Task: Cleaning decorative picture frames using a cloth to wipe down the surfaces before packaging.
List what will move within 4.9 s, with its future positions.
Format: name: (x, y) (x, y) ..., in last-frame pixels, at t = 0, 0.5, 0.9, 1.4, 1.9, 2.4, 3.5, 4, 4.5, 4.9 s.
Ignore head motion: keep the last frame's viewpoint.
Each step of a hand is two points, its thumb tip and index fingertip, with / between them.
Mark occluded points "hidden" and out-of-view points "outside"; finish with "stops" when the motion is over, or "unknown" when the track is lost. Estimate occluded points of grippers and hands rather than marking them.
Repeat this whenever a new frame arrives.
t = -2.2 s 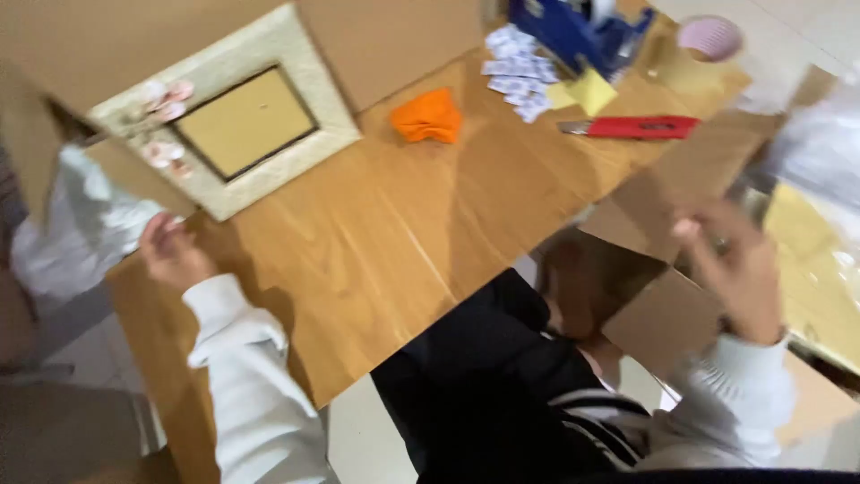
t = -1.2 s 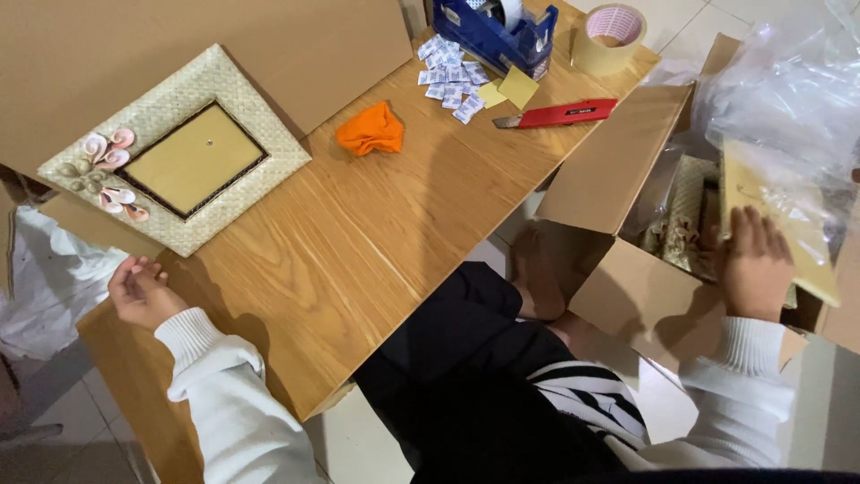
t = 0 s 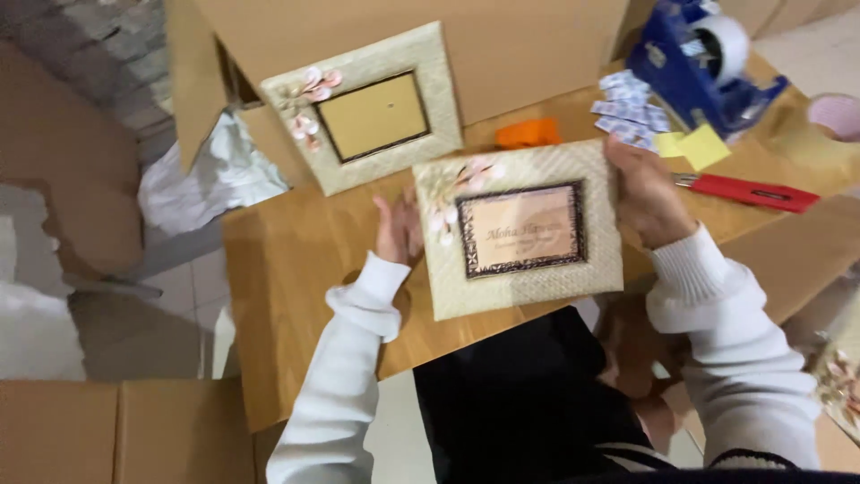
woven Aloha Hawaii picture frame: (520, 230) (484, 237) (497, 241) (500, 244) (359, 199) (446, 214) (449, 194) (454, 192) (466, 191) (453, 190)
orange cloth: (527, 133) (527, 133) (527, 133) (527, 133) (527, 133) hidden (472, 123) (471, 121) (424, 196) (432, 212)
left hand: (372, 193)/(418, 177) (410, 200)/(425, 171) (417, 201)/(432, 176) (416, 205)/(432, 177) (278, 205)/(295, 185) (352, 191)/(370, 185) (396, 200)/(385, 178) (401, 204)/(384, 182) (361, 211)/(394, 186) (345, 208)/(386, 171)
right hand: (607, 137)/(599, 154) (641, 165)/(650, 142) (685, 185)/(701, 154) (586, 209)/(577, 179) (578, 208)/(578, 181) (510, 186)/(498, 157) (471, 132)/(452, 114) (479, 136)/(451, 120) (417, 231)/(398, 186) (451, 210)/(420, 209)

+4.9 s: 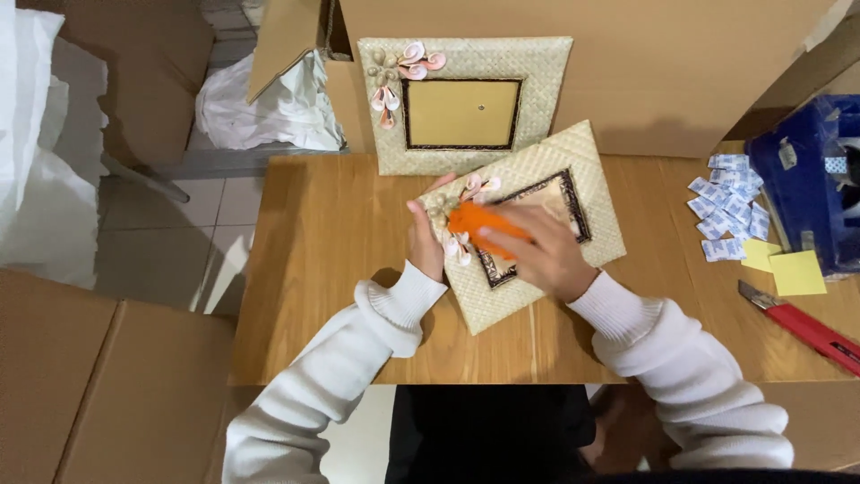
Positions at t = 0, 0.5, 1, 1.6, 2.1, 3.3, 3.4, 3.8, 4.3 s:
woven Aloha Hawaii picture frame: (527, 229) (525, 228) (526, 226) (534, 229) (563, 255) (562, 249) (552, 242) (520, 216) (530, 211)
orange cloth: (485, 229) (483, 217) (504, 272) (490, 257) (487, 263) (478, 269) (470, 269) (468, 288) (480, 264)
left hand: (406, 202)/(458, 174) (409, 186)/(450, 175) (402, 199)/(450, 174) (416, 215)/(466, 185) (448, 262)/(502, 208) (447, 203)/(493, 187) (447, 196)/(492, 180) (398, 173)/(450, 161) (443, 205)/(453, 172)
right hand: (513, 244)/(481, 231) (500, 234)/(476, 225) (528, 259)/(494, 260) (510, 267)/(497, 247) (469, 287)/(465, 270) (471, 301)/(462, 278) (477, 294)/(467, 286) (470, 310)/(449, 295) (486, 277)/(467, 260)

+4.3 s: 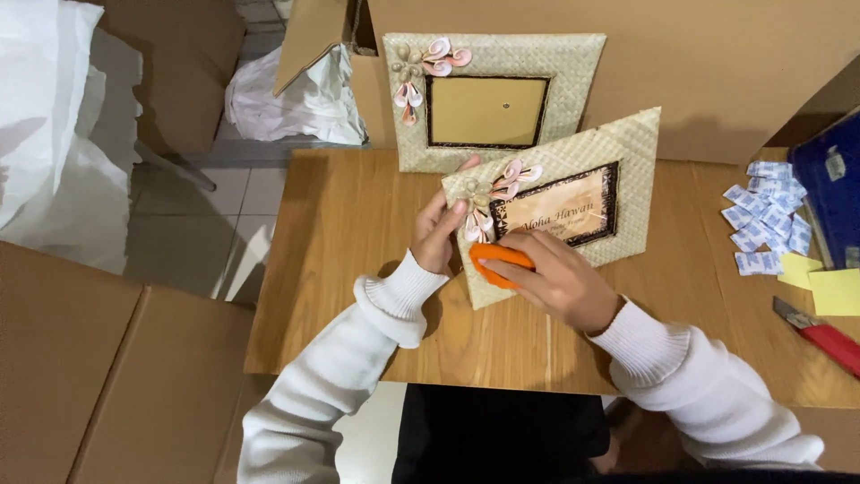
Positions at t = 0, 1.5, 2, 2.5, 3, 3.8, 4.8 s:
woven Aloha Hawaii picture frame: (554, 211) (564, 227) (547, 217) (550, 214) (534, 215) (547, 220) (528, 207)
orange cloth: (499, 263) (526, 257) (517, 281) (578, 202) (578, 178) (617, 219) (606, 181)
left hand: (464, 201)/(476, 168) (506, 263)/(476, 191) (490, 230)/(461, 173) (507, 247)/(464, 177) (488, 232)/(450, 178) (492, 255)/(459, 193) (473, 211)/(439, 156)
right hand: (505, 277)/(486, 259) (521, 265)/(516, 239) (514, 283)/(519, 276) (559, 213)/(571, 184) (588, 186)/(590, 159) (573, 236)/(587, 198) (621, 200)/(606, 163)

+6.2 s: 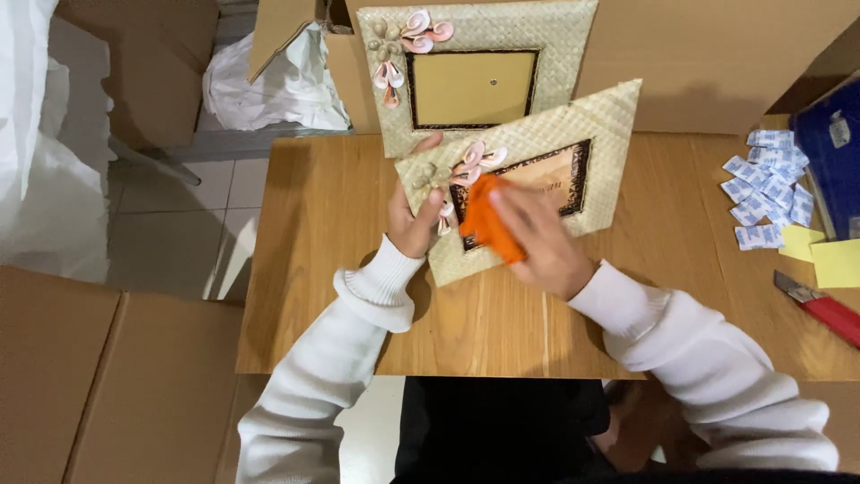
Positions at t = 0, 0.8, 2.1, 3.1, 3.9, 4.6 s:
woven Aloha Hawaii picture frame: (520, 190) (553, 203) (458, 164) (456, 164) (465, 174) (546, 211)
orange cloth: (490, 219) (475, 255) (524, 203) (522, 183) (551, 152) (630, 156)
left hand: (438, 189)/(436, 146) (447, 201)/(472, 147) (347, 133)/(355, 114) (346, 134)/(355, 111) (349, 152)/(366, 122) (451, 262)/(467, 207)
right hand: (493, 238)/(484, 198) (494, 289)/(461, 244) (528, 219)/(516, 183) (525, 205)/(495, 181) (580, 165)/(533, 153) (637, 173)/(619, 159)

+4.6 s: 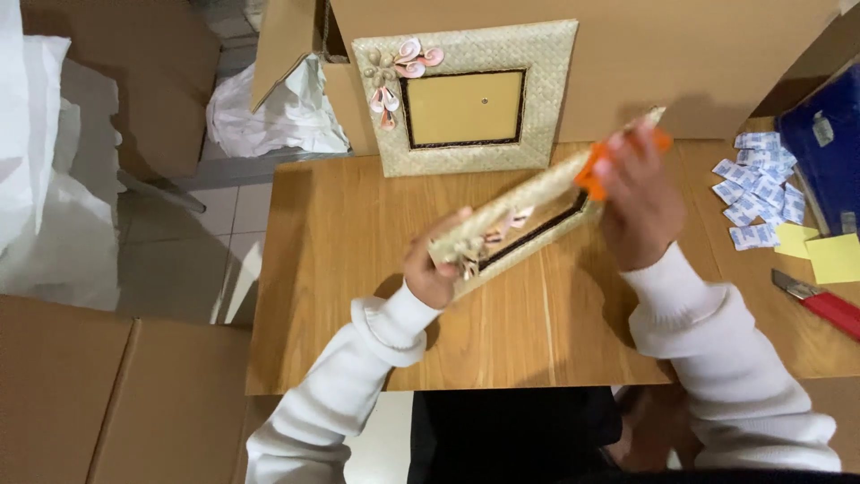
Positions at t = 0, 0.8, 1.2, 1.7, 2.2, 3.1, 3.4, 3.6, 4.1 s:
woven Aloha Hawaii picture frame: (537, 218) (532, 212) (548, 219) (572, 216) (516, 200) (465, 155) (478, 170) (472, 164) (463, 164)
orange cloth: (613, 161) (645, 140) (678, 144) (739, 150) (607, 135) (560, 174) (468, 268) (471, 253) (496, 221)
left hand: (448, 271)/(461, 217) (461, 263)/(456, 210) (478, 283)/(479, 227) (496, 285)/(494, 233) (435, 218)/(436, 197) (336, 170)/(346, 149) (361, 183)/(373, 164) (346, 176)/(359, 153) (345, 175)/(360, 153)
right hand: (621, 177)/(602, 165) (653, 142)/(645, 114) (692, 135)/(701, 118) (762, 148)/(764, 135) (599, 165)/(614, 107) (562, 180)/(534, 164) (477, 287)/(441, 279) (487, 270)/(445, 262) (534, 287)/(476, 217)

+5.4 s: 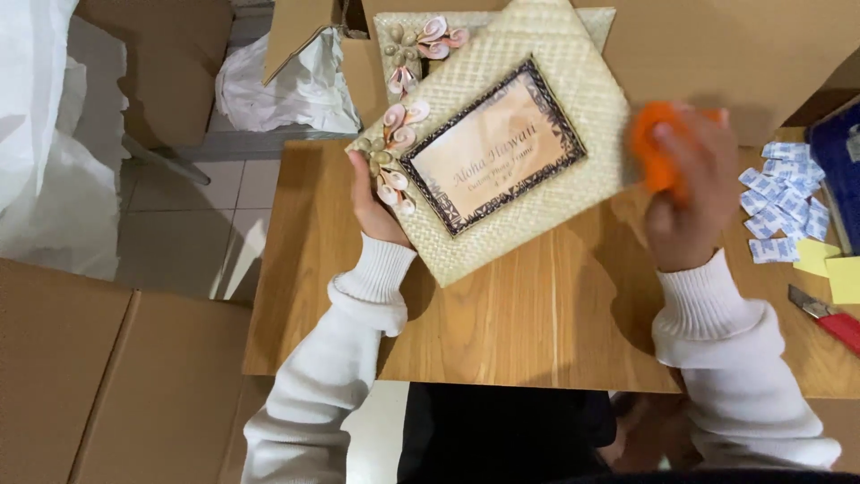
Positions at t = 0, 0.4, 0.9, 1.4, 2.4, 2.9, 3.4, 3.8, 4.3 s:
woven Aloha Hawaii picture frame: (493, 147) (511, 170) (547, 148) (498, 148) (536, 189) (547, 210) (570, 233) (560, 222) (529, 214)
orange cloth: (665, 148) (661, 161) (679, 256) (504, 269) (508, 269) (500, 261) (539, 232) (494, 271) (549, 186)
left hand: (351, 152)/(389, 123) (371, 158)/(395, 132) (417, 217)/(395, 152) (428, 252)/(486, 214) (452, 244)/(512, 237) (447, 270)/(484, 180) (509, 291)/(516, 189) (468, 233)/(511, 181) (445, 228)/(494, 204)
right hand: (663, 163)/(647, 137) (613, 188)/(613, 139) (619, 238)/(655, 199) (493, 305)/(469, 285) (508, 295)/(469, 281) (519, 280)/(491, 245) (537, 275)/(521, 208) (497, 313)/(467, 284) (556, 204)/(534, 175)

